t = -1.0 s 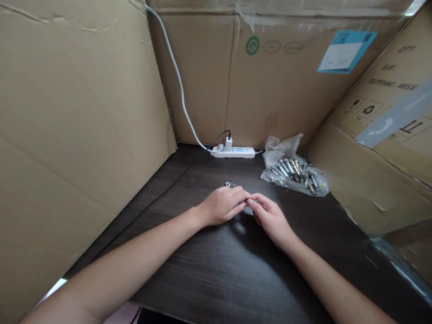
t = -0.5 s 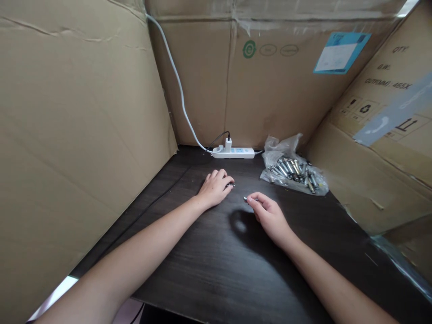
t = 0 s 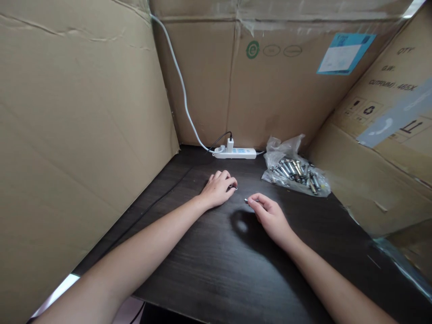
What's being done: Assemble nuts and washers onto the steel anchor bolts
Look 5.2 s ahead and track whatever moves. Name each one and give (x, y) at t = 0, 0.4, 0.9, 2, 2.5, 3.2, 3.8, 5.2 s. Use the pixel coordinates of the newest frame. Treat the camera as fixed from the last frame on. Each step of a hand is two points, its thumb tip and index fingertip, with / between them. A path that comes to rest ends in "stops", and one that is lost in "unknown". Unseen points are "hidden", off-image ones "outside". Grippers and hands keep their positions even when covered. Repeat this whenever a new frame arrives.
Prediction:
steel anchor bolt: (248, 201) (249, 200) (253, 200) (249, 202) (252, 200) (249, 205) (250, 206) (251, 209)
small steel washer: (236, 189) (241, 192) (250, 196) (247, 201) (250, 198) hidden hidden hidden
steel hex nut: hidden hidden hidden (229, 184) (248, 197) (247, 201) (247, 204) (248, 207)
left hand: (235, 189)/(236, 188) (243, 192)/(240, 193) (245, 196)/(249, 197) (231, 188)/(229, 185) (248, 201)/(250, 198) (245, 202)/(242, 207) (246, 206)/(244, 205) (244, 209)/(245, 209)
right hand: (248, 200)/(249, 207) (250, 200)/(250, 205) (255, 196)/(252, 203) (248, 202)/(249, 207) (252, 200)/(250, 205) (248, 205)/(249, 213) (249, 205)/(251, 213) (250, 205)/(253, 215)

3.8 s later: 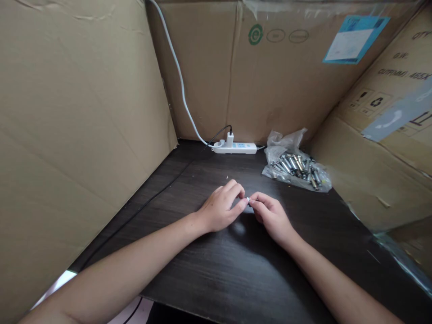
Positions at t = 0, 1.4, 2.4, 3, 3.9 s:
steel anchor bolt: (250, 202) (251, 205) (256, 207) (245, 196) (305, 165)
small steel washer: hidden hidden (254, 207) (239, 191) hidden
steel hex nut: (247, 200) (248, 203) (251, 206) (236, 190) hidden
left hand: (245, 202)/(244, 201) (244, 205)/(245, 205) (252, 213)/(252, 208) (239, 195)/(237, 194) (237, 201)/(244, 200)
right hand: (249, 201)/(251, 209) (250, 201)/(253, 211) (253, 196)/(254, 207) (249, 203)/(248, 202) (303, 164)/(308, 167)

